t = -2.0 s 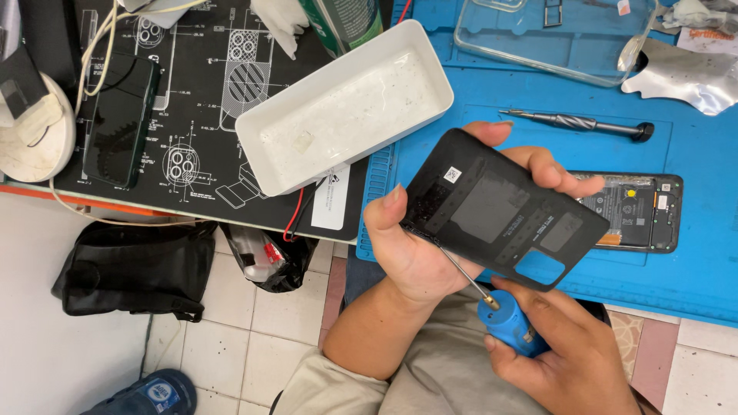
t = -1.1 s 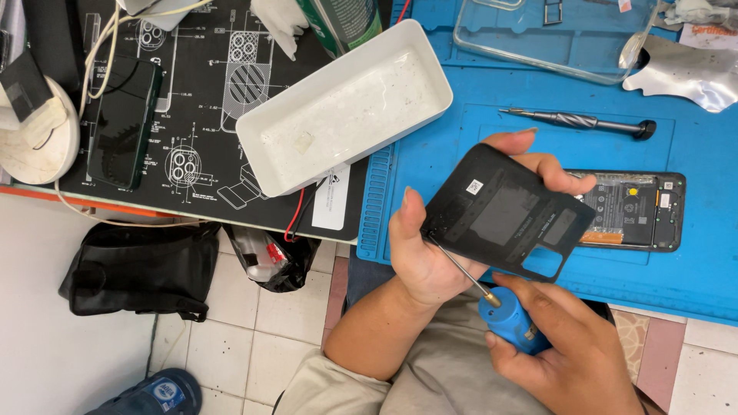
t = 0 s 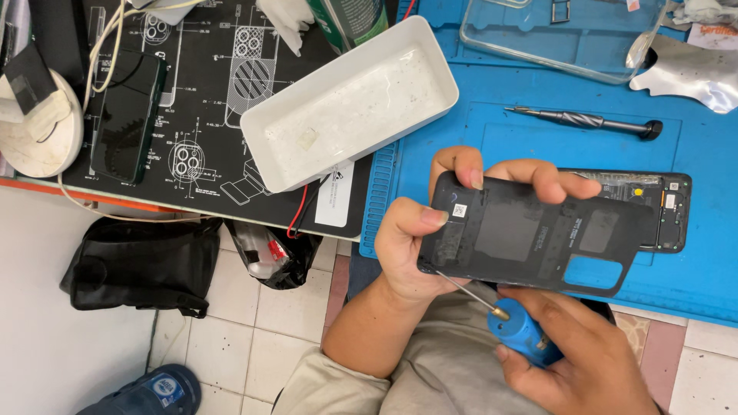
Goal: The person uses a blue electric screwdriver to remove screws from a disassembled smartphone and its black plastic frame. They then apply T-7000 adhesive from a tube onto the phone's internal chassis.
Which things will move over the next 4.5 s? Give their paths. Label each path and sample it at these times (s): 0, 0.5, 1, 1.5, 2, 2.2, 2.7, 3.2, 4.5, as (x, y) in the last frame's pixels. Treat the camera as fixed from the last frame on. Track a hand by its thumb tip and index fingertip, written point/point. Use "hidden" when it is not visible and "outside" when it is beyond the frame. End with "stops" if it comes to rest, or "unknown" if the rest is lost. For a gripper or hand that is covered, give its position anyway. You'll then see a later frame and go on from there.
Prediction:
black phone back cover: (533, 235) (526, 228) (529, 232) (526, 224) (513, 215) (509, 207) (497, 200) (492, 201) (587, 180)
blue electric screwdriver: (524, 333) (520, 336) (505, 343) (522, 355) (505, 353) (500, 355) (497, 353) (487, 362) (620, 365)
left hand: (436, 206)/(470, 203) (425, 213)/(459, 204) (430, 220)/(459, 209) (422, 216)/(455, 199) (424, 224)/(449, 201) (419, 228)/(443, 199) (415, 232)/(434, 210) (415, 231)/(430, 204) (537, 177)/(534, 133)
right hand: (501, 350)/(510, 291) (502, 353)/(509, 291) (492, 359)/(493, 301) (503, 370)/(505, 309) (490, 366)/(491, 309) (489, 371)/(490, 317) (482, 372)/(485, 308) (474, 378)/(478, 316) (607, 360)/(594, 298)

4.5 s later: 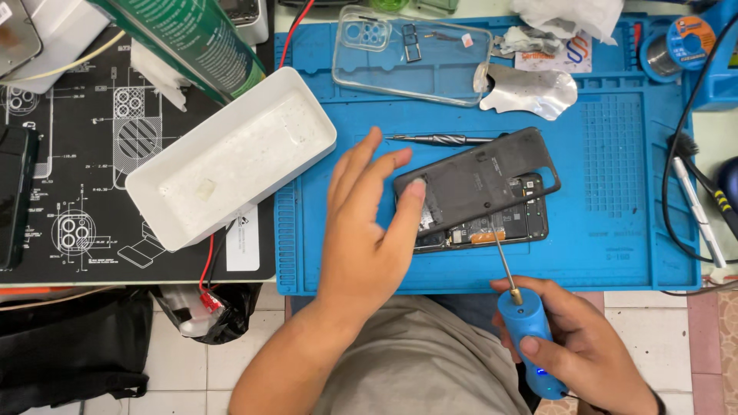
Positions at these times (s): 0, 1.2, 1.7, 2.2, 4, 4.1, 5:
blue electric screwdriver: (533, 344) hidden hidden (673, 271) outside stops
left hand: (422, 193)/(411, 154) (344, 405)/(339, 406) (222, 347)/(222, 342) (194, 288)/(186, 300) (314, 328)/(309, 295) (323, 325)/(318, 293) (400, 224)/(378, 183)

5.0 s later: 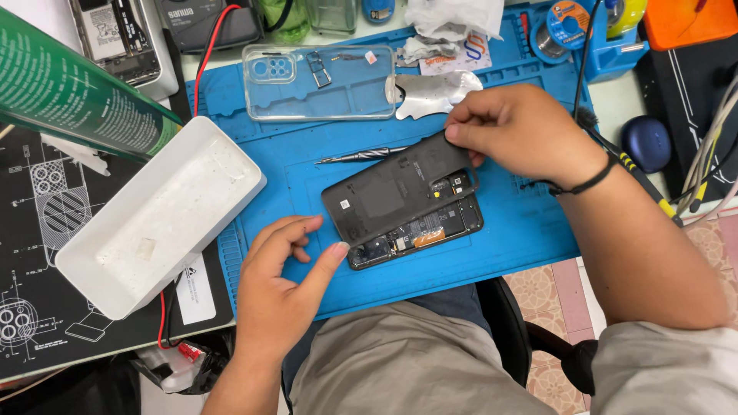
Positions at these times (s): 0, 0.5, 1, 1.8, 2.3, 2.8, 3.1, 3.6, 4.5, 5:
black phone back cover: (399, 189) (383, 208) (371, 240) (560, 173) (551, 156) stops
yellow T-7000 glue tube: hidden hidden hidden hidden hidden hidden (460, 274) (482, 313) (487, 302) (525, 336)
small white glue cap with pin: hidden hidden hidden hidden hidden hidden hidden (386, 335) (380, 321) (307, 310)
left hand: (341, 251)/(313, 217) (316, 233)/(317, 223) (306, 275)/(305, 277) (327, 264)/(307, 244) (340, 263)/(319, 246) (348, 263)/(327, 247) (362, 315)/(346, 260) (400, 371)/(389, 311) (390, 339)/(381, 311) (293, 297)/(314, 321)
right hand: (453, 136)/(450, 132) (487, 161)/(475, 145) (483, 222)/(468, 164) (579, 96)/(565, 83) unknown

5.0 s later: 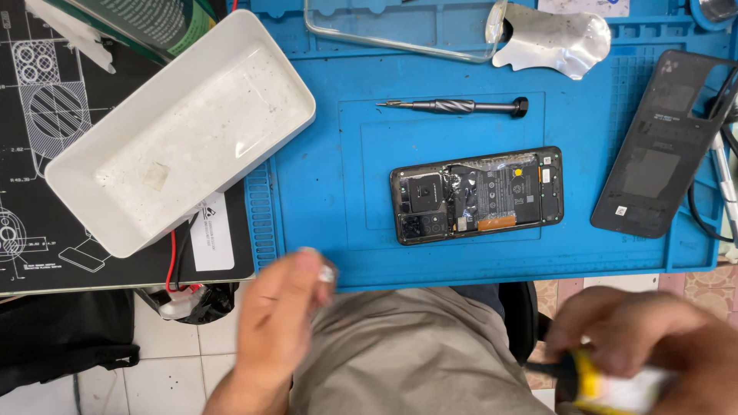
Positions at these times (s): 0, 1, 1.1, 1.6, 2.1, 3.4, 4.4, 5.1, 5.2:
yellow T-7000 glue tube: (617, 383) (497, 177) (497, 176) (502, 180) (507, 177) (512, 172) (513, 158) (548, 153) (553, 151)
small white glue cap with pin: (326, 274) (325, 234) (324, 233) (327, 234) stops
left hand: (312, 257)/(331, 287) (344, 235)/(329, 232) (344, 235)/(329, 232) (346, 235)/(335, 233) (346, 237)/(333, 232) (342, 240)/(330, 232) (345, 244)/(332, 233) stops
right hand: (625, 391)/(589, 354) (445, 220)/(464, 197) (446, 222)/(465, 199) (447, 220)/(470, 195) (447, 209)/(472, 188) (452, 186)/(480, 175) (453, 164)/(484, 153) (485, 159)/(515, 152) (489, 159)/(516, 154)

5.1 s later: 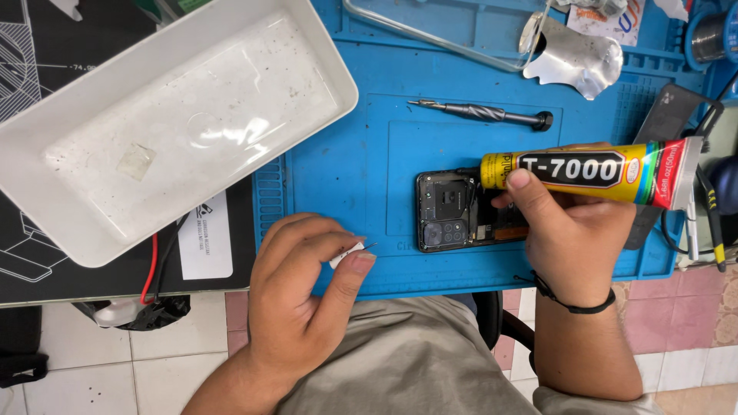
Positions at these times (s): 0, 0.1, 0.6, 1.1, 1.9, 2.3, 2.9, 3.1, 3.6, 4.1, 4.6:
yellow T-7000 glue tube: (586, 172) (591, 170) (617, 170) (635, 173) (674, 178) (691, 180) (707, 189) (706, 200) (702, 219) (697, 241) (689, 244)
small white glue cap with pin: (346, 254) (345, 253) (343, 253) (339, 254) (334, 252) (332, 252) (328, 251) (328, 251) (326, 246) stops
left hand: (369, 258)/(356, 245) (369, 259)/(355, 245) (364, 256)/(351, 243) (358, 254)/(349, 241) (350, 253)/(343, 241) (346, 253)/(339, 241) (342, 249)/(336, 240) (343, 249)/(335, 241) (341, 246)/(332, 236) (342, 242)/(334, 234) (346, 242)/(335, 234)
right hand: (516, 172)/(546, 167) (521, 172)/(547, 168) (546, 171)/(566, 171) (565, 171)/(576, 178) (604, 171)/(613, 170) (621, 171)/(632, 171) (643, 176)/(649, 176) (641, 185)/(644, 190) (635, 207)/(642, 210) (628, 229)/(633, 233) (621, 236)/(630, 236)

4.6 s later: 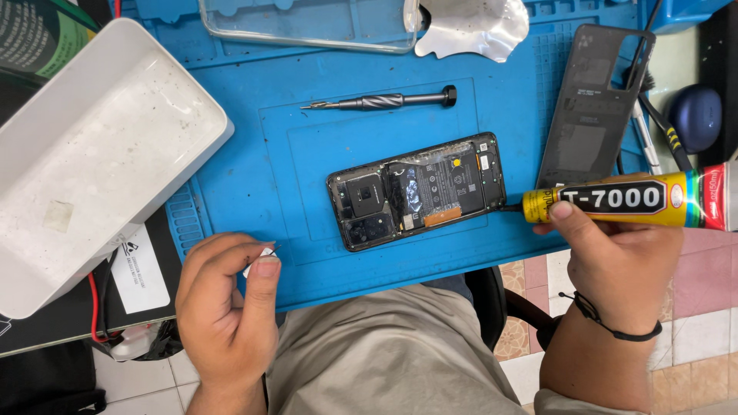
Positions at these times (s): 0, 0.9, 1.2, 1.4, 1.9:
yellow T-7000 glue tube: (627, 199) (583, 204) (569, 204) (557, 206) (538, 206)
right hand: (560, 202)/(571, 201) (515, 215)/(530, 213) (501, 217)/(518, 212) (492, 220)/(507, 217) (476, 224)/(493, 213)

